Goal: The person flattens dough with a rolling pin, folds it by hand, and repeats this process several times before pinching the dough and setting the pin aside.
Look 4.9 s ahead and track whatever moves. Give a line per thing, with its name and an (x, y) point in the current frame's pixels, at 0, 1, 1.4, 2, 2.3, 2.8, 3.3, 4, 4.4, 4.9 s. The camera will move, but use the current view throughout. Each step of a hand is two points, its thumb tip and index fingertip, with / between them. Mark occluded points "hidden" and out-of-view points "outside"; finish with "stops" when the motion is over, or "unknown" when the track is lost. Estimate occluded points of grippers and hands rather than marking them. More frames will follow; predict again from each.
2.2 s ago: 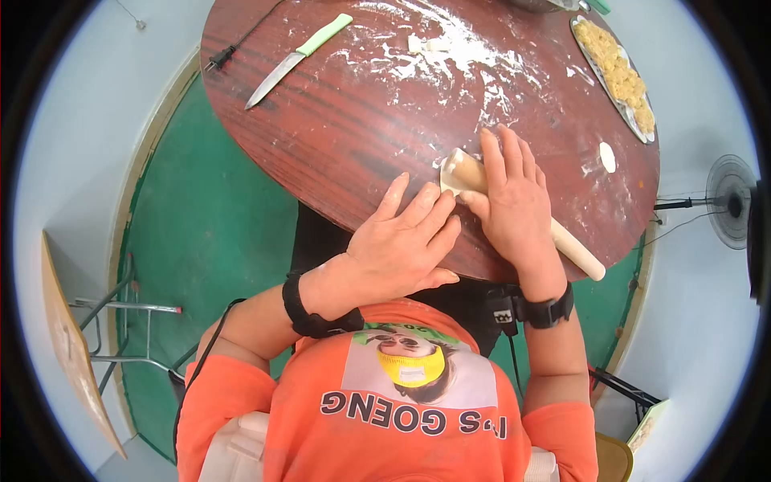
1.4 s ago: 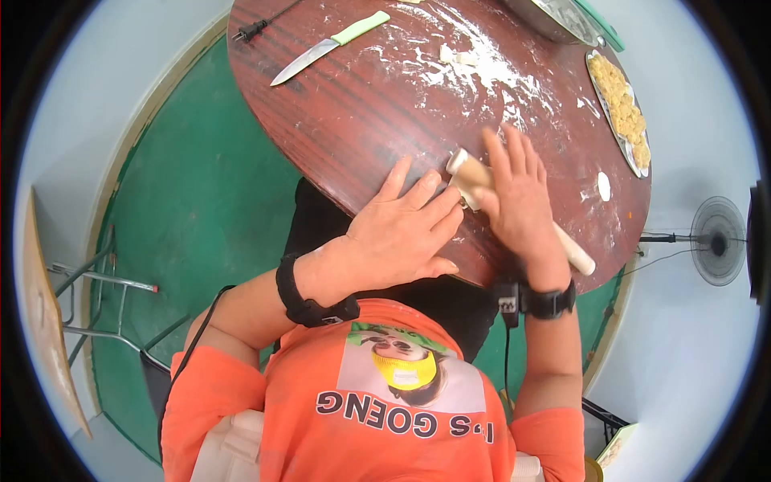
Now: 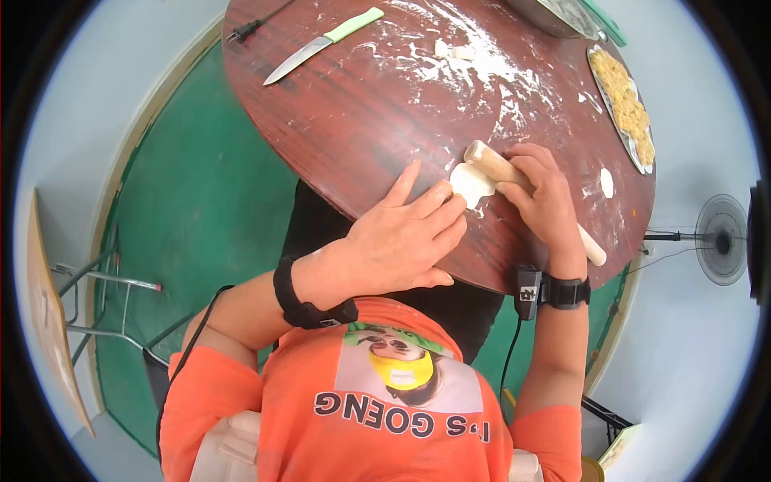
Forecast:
wooden rolling pin: (538, 200) (523, 184) (529, 177) (557, 185) (557, 202) (545, 189) (559, 188) (555, 216) (538, 223) (557, 205)
flat round dough wrapper: (471, 183) (467, 171) (473, 164) (475, 168) (484, 177) (480, 171) (489, 161) (477, 168) stops
left hand: (435, 283)/(456, 225) (443, 262)/(451, 198) (450, 266)/(466, 203) (455, 254)/(467, 191) (460, 269)/(474, 209) (459, 270)/(469, 209) (458, 248)/(473, 185) (450, 243)/(464, 181) (451, 257)/(462, 191) (450, 252)/(460, 189)
right hand: (501, 187)/(509, 158) (475, 163)/(493, 107) (489, 157)/(499, 115) (522, 163)/(533, 150) (520, 178)/(533, 164) (500, 149)/(517, 113) (524, 164)/(537, 151) (521, 190)/(533, 173) (491, 208)/(521, 155) (524, 185)/(531, 168)

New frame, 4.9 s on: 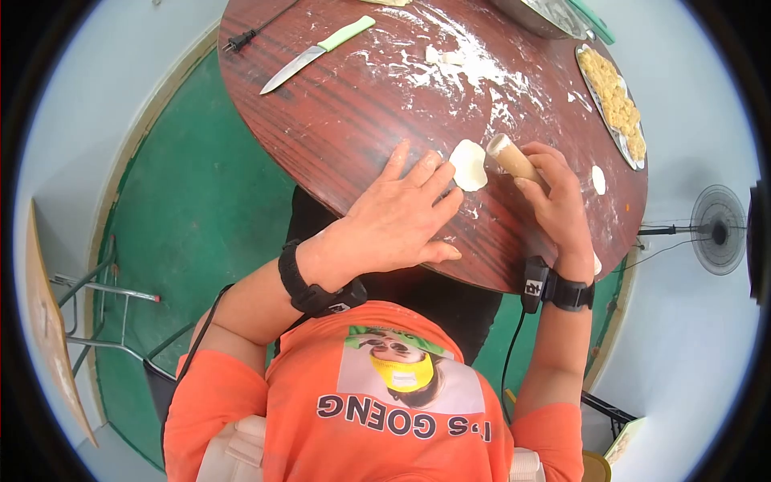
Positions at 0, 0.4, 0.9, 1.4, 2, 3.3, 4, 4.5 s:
wooden rolling pin: (549, 202) (534, 194) (552, 191) (527, 218) (543, 193) (527, 193) (545, 190) (543, 187)
left hand: (447, 253)/(453, 191) (446, 254)/(456, 192) (445, 256)/(460, 191) (444, 271)/(459, 205) (448, 248)/(463, 186) (444, 254)/(455, 198) stops
right hand: (516, 185)/(522, 168) (486, 166)/(511, 120) (524, 170)/(532, 157) (474, 197)/(499, 140) (504, 169)/(508, 156) (481, 161)/(495, 113) (514, 171)/(522, 158) (503, 165)/(517, 128)

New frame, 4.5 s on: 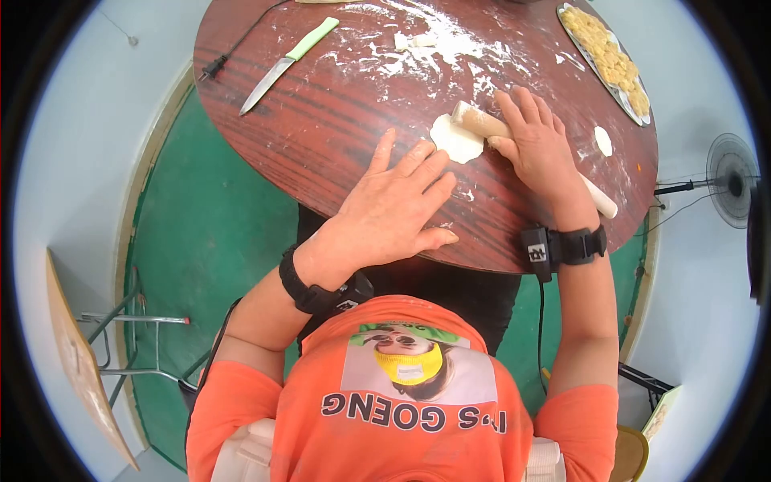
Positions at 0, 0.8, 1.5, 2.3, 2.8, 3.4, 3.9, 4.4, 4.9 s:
wooden rolling pin: (540, 157) (534, 165) (543, 141) (546, 162) (554, 151) (534, 148) (509, 155) (510, 131) (532, 140)
flat round dough wrapper: (457, 137) (455, 133) (459, 126) (463, 130) (452, 122) (451, 132) (445, 137) (451, 133) (448, 138)
left hand: (442, 239)/(449, 179) (446, 230)/(452, 165) (444, 218)/(449, 156) (460, 239)/(468, 178) (464, 226)/(471, 165) (439, 238)/(452, 182) (433, 246)/(438, 189) (432, 253)/(443, 191) (442, 239)/(440, 171)
right hand: (494, 140)/(501, 99) (485, 152)/(489, 123) (499, 130)/(506, 113) (495, 148)/(510, 102) (517, 141)/(519, 120) (477, 134)/(480, 91) (461, 150)/(459, 119) (459, 85)/(470, 54) (496, 124)/(506, 110)

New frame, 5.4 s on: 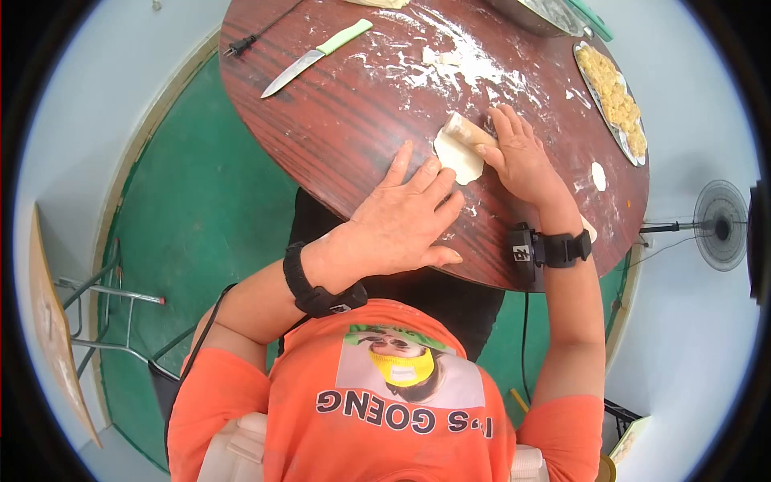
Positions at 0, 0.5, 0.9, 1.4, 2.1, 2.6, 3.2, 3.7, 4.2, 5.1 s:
wooden rolling pin: (525, 175) (530, 173) (573, 200) (607, 281) (597, 289) (561, 189) stops
flat round dough wrapper: (459, 154) (456, 158) (457, 160) (523, 209) (599, 223) stops
small piece of white dough: (448, 58) (448, 58) (448, 58) (448, 58) (448, 58) (442, 58) (481, 128) (483, 128) (482, 125) (467, 156)
left hand: (451, 259)/(454, 196) (443, 258)/(451, 198) (432, 233)/(455, 174) (495, 288)/(527, 227) (548, 148)/(564, 135) (444, 60)/(446, 56) (487, 121)/(501, 114) (495, 126)/(507, 113) (489, 123)/(497, 98) (470, 165)/(488, 137)
right hand: (478, 148)/(494, 109) (486, 145)/(496, 129) (557, 159)/(569, 159) (617, 273)/(627, 264) (604, 289)/(614, 277) (535, 134)/(547, 131) (534, 124)/(542, 108) (504, 135)/(500, 120) (490, 140)/(500, 107) (526, 127)/(533, 112)

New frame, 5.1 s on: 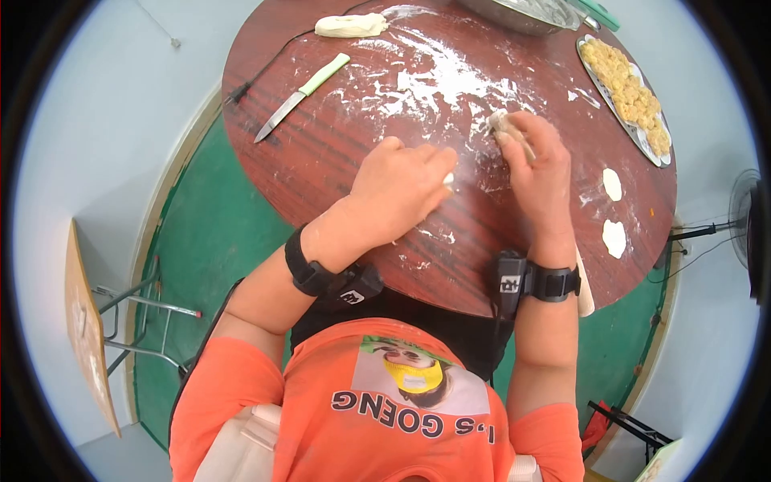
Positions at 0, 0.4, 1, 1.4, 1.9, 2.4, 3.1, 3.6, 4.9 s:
wooden rolling pin: (549, 210) (547, 209) (507, 218) (489, 203) (485, 194) (493, 188) (521, 203) (527, 223) (546, 231)
small piece of white dough: (447, 180) (439, 199) (426, 194) (433, 186) (435, 177) (441, 177) (417, 185) (424, 183) (419, 157)
left hand: (440, 190)/(452, 159) (423, 221)/(435, 204) (411, 268)/(412, 233) (382, 263)/(376, 237) (376, 261)/(371, 241) (375, 261)/(371, 241) (385, 221)/(389, 197) (400, 226)/(410, 199) (418, 143)/(418, 142)
right hand: (499, 141)/(505, 122) (511, 158)/(519, 140) (450, 208)/(454, 181) (428, 178)/(432, 124) (429, 152)/(438, 104) (432, 138)/(443, 96) (480, 184)/(493, 170) (470, 194)/(477, 170) (518, 196)/(524, 179)

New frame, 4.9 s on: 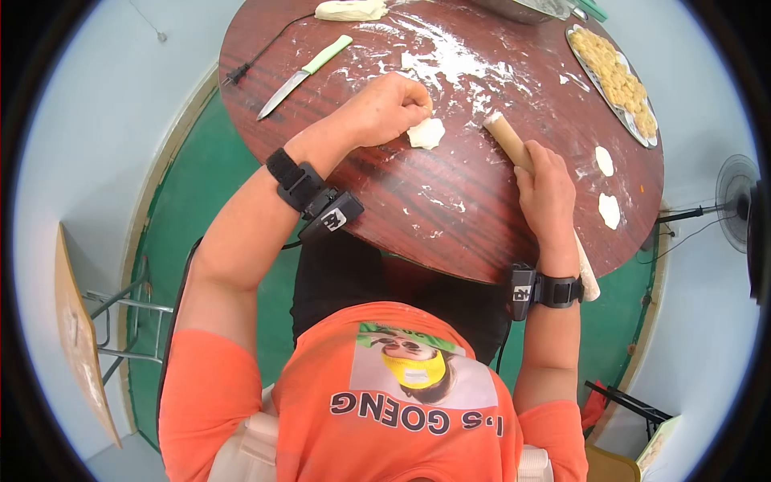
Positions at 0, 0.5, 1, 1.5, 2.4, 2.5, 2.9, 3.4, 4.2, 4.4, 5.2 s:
wooden rolling pin: (548, 201) (552, 203) (552, 204) (551, 204) (506, 223) (512, 213) (525, 200) (531, 198) (504, 188) (505, 191) (507, 226)
small piece of white dough: (425, 133) (426, 123) (468, 65) (460, 100) (438, 191) (441, 188) (453, 178) (445, 181) (436, 171) (439, 169) (435, 182)
left hand: (427, 117)/(426, 117) (424, 123)/(434, 107) (459, 52)/(465, 54) (440, 173)/(452, 163) (423, 279)/(432, 227) (422, 280)/(434, 229) (419, 277)/(431, 224) (430, 265)/(446, 211) (420, 277)/(429, 218) (428, 270)/(437, 206) (422, 289)/(436, 229)
right hand: (522, 167)/(528, 151) (522, 170)/(529, 150) (522, 172)/(531, 153) (523, 174)/(529, 153) (455, 212)/(464, 150) (460, 191)/(472, 130) (482, 183)/(486, 159) (499, 178)/(502, 158) (466, 149)/(474, 117) (463, 173)/(468, 149) (480, 212)/(484, 189)

